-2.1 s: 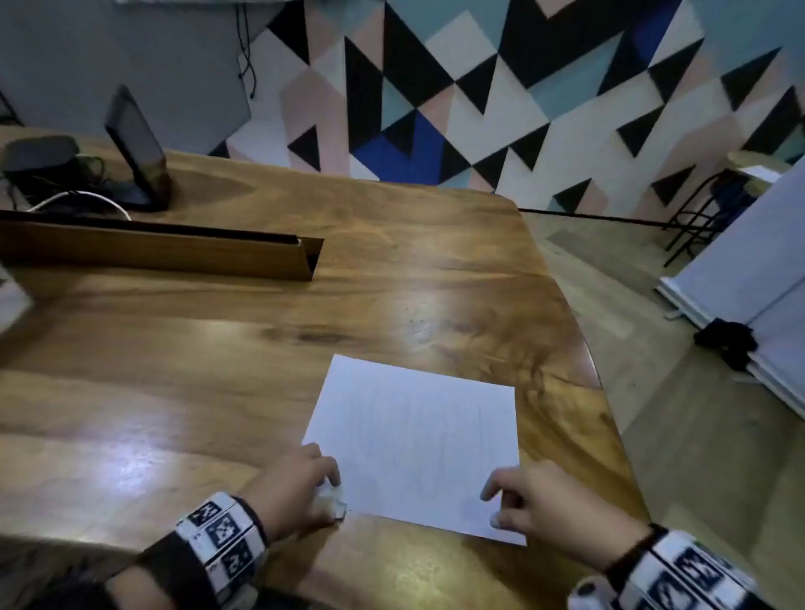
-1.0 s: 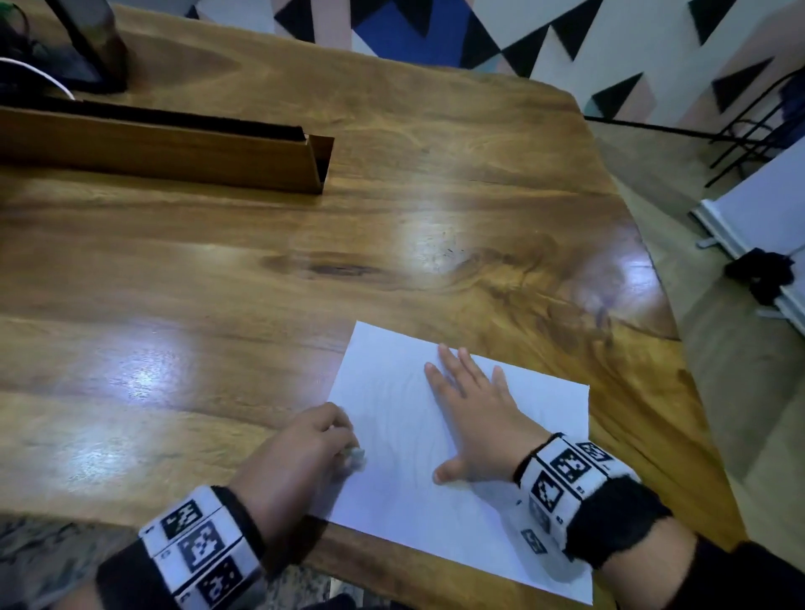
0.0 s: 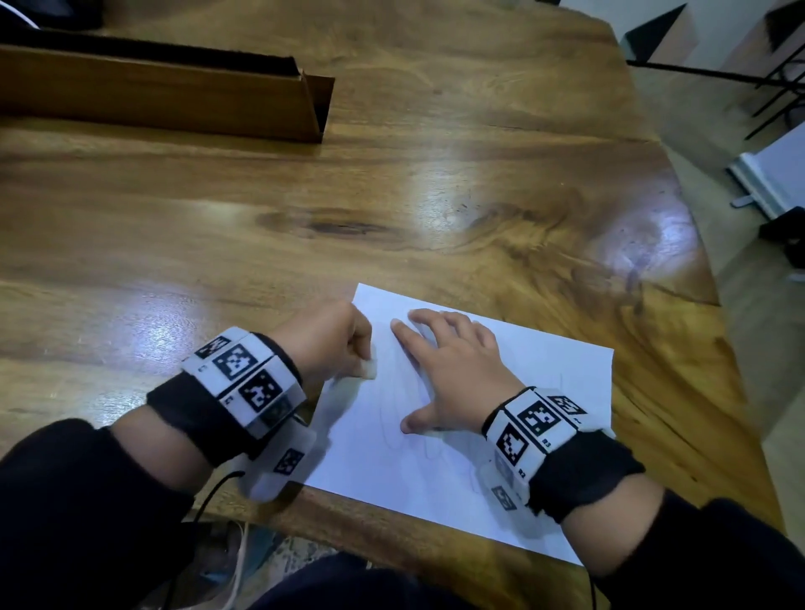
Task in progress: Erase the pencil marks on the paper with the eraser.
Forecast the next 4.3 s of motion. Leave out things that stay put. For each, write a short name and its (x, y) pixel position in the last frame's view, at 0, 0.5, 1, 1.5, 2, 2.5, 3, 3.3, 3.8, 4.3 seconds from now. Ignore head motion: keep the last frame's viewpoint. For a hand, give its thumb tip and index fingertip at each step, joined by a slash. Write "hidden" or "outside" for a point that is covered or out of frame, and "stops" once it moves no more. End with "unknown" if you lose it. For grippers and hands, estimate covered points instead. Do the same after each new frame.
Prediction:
small white eraser: (367, 369) (364, 344) (370, 350) (356, 392) (339, 438) (350, 426) (346, 429) (351, 441) (369, 396) (384, 350)
left hand: (379, 359)/(369, 356) (373, 342)/(361, 341) (379, 351)/(370, 346) (366, 395)/(354, 397) (342, 441)/(333, 437) (352, 430)/(344, 421) (350, 425)/(347, 418) (352, 444)/(346, 439) (372, 394)/(367, 393) (387, 343)/(381, 349)
right hand: (397, 421)/(393, 313) (396, 421)/(392, 311) (396, 420)/(392, 312) (395, 421)/(393, 313) (392, 437)/(394, 313) stops

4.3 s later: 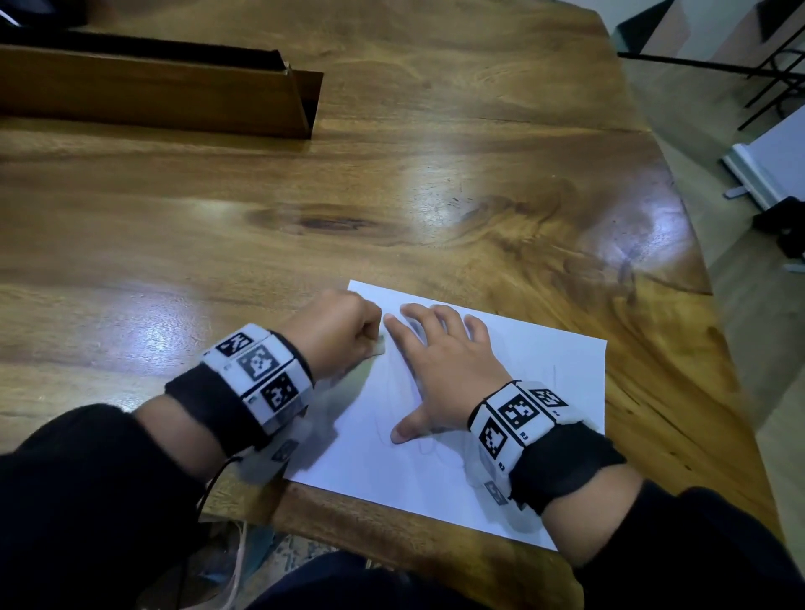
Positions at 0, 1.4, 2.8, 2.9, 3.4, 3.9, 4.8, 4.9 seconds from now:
small white eraser: (376, 346) (389, 330) (399, 398) (393, 444) (373, 451) (392, 388) (376, 476) (377, 463)
left hand: (380, 339)/(373, 345) (387, 326)/(384, 326) (400, 392)/(389, 401) (399, 447)/(383, 452) (379, 448)/(364, 444) (397, 384)/(389, 383) (369, 467)/(374, 470) (369, 455)/(374, 453)
right hand: (386, 434)/(387, 308) (403, 428)/(407, 300) (402, 427)/(407, 301) (401, 427)/(408, 300) (402, 428)/(407, 301) (402, 427)/(407, 301) (401, 428)/(410, 299) (401, 429)/(416, 298)

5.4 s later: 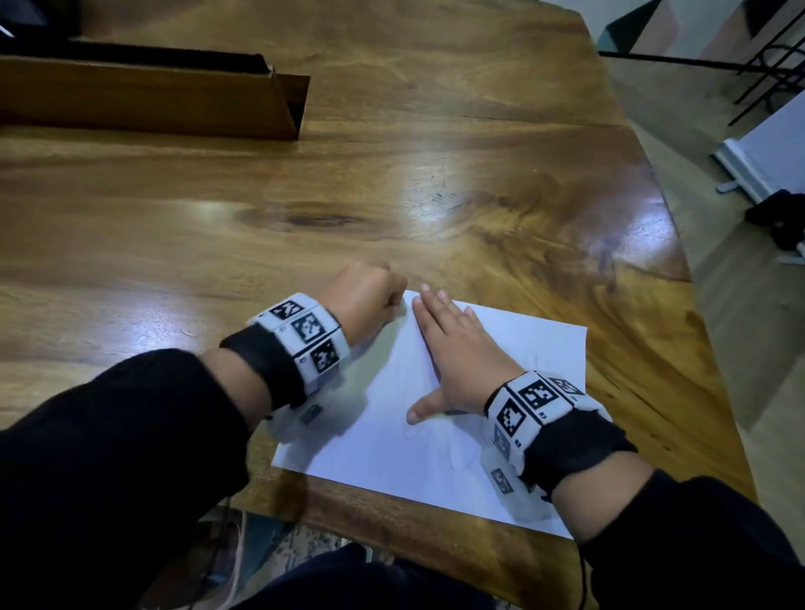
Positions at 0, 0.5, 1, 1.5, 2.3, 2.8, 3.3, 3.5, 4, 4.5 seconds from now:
small white eraser: (400, 311) (394, 364) (384, 420) (399, 355) (384, 411) (350, 365) (389, 316) (391, 317) (399, 315) (381, 403)
white sheet of paper: (431, 400) (431, 400) (431, 400) (431, 400) (431, 400) (413, 402) stops
left hand: (400, 306)/(391, 305) (395, 364)/(385, 363) (386, 417)/(381, 410) (397, 350)/(393, 353) (381, 403)/(390, 399) (348, 360)/(355, 371) (389, 315)/(387, 310) (398, 316)/(394, 313) (401, 307)/(394, 307) (384, 398)/(376, 402)
right hand: (401, 417)/(415, 290) (401, 417)/(415, 290) (399, 418)/(415, 291) (400, 417)/(414, 290) (401, 418)/(415, 292) (399, 425)/(414, 305) stops

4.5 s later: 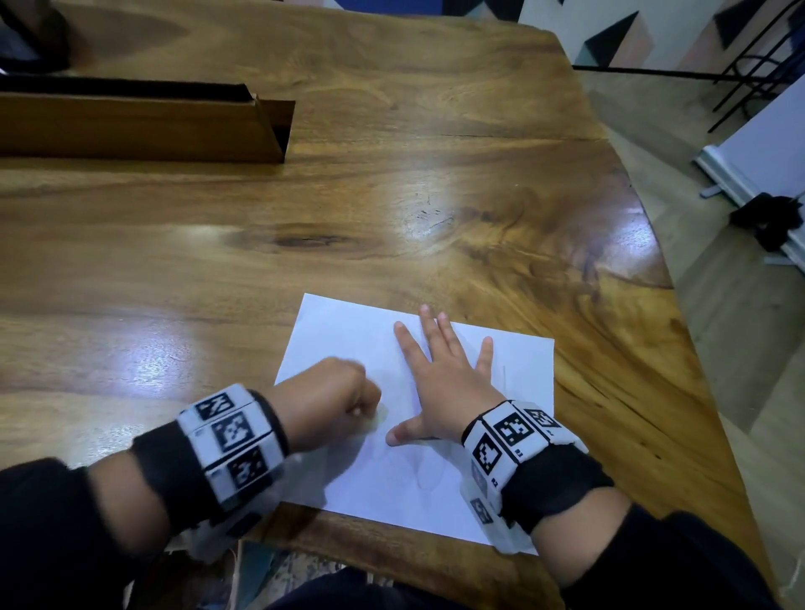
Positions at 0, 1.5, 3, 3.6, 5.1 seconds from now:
small white eraser: (370, 421) (386, 342) (405, 376) (382, 419) (388, 410)
left hand: (373, 416)/(365, 421) (383, 336)/(382, 334) (395, 372)/(397, 378) (388, 411)/(388, 407) (394, 401)/(386, 408)
right hand: (385, 444)/(399, 323) (384, 444)/(398, 323) (384, 445)/(416, 317) (389, 441)/(413, 322) (406, 471)/(417, 333)

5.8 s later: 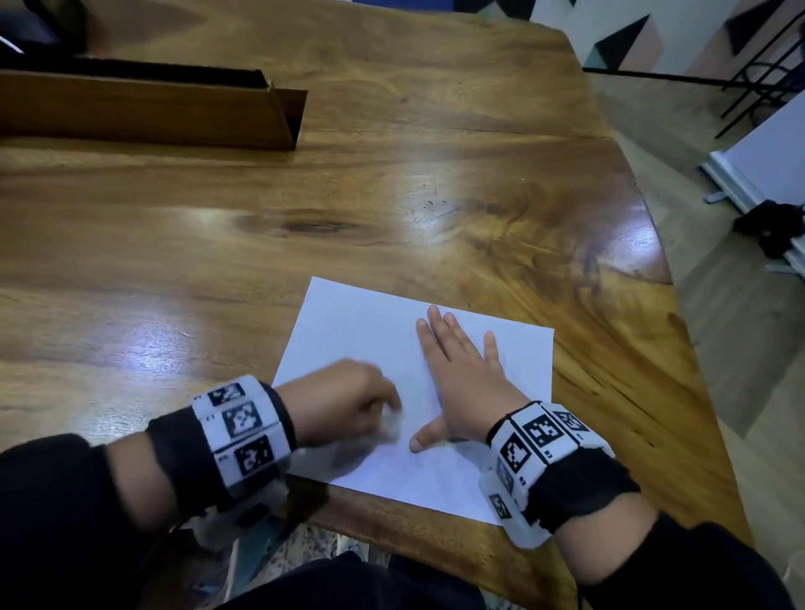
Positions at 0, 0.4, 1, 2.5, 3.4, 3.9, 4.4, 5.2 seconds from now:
small white eraser: (389, 426) (374, 375) (385, 323) (402, 326) (381, 405) (382, 421) (402, 385) (398, 420)
white sheet of paper: (399, 400) (395, 400) (377, 402) stops
left hand: (391, 417)/(401, 407) (370, 364)/(374, 369) (390, 314)/(386, 306) (405, 320)/(404, 316) (388, 396)/(386, 393) (388, 411)/(387, 408) (401, 381)/(396, 386) (408, 411)/(397, 418)

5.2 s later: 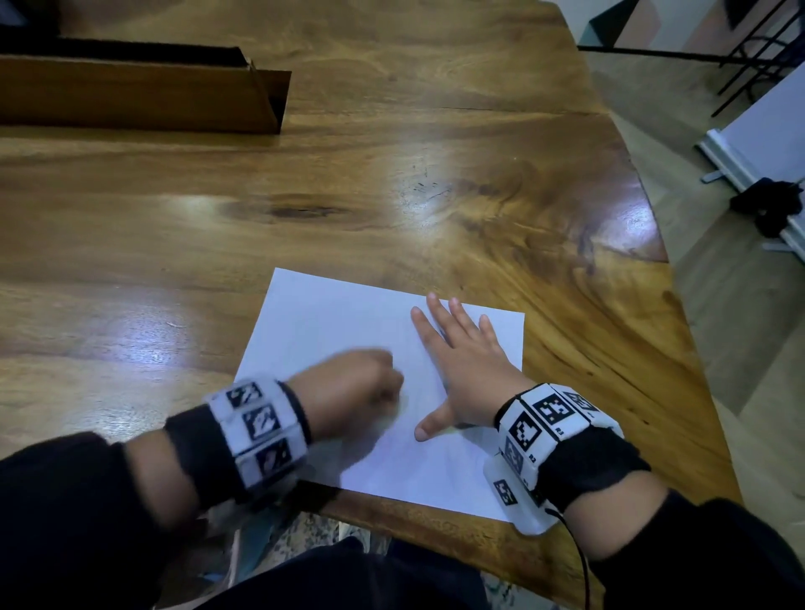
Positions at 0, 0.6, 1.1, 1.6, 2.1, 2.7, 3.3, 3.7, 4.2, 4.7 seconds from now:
small white eraser: (391, 405) (407, 339) (398, 379) (404, 353) (406, 348) (400, 388) (424, 327) (417, 329) (417, 342) (421, 366)
left hand: (401, 395)/(389, 402) (407, 332)/(401, 335) (398, 371)/(392, 375) (408, 349)/(402, 347) (405, 341)/(405, 341) (407, 385)/(402, 378) (424, 322)/(420, 321) (417, 326)/(415, 324) (414, 338)/(413, 342) (424, 360)/(417, 362)
right hand: (411, 435)/(414, 303) (411, 437)/(414, 303) (411, 435)/(419, 300) (410, 435)/(426, 297) (410, 435)/(426, 296) (432, 435)/(445, 299) stops

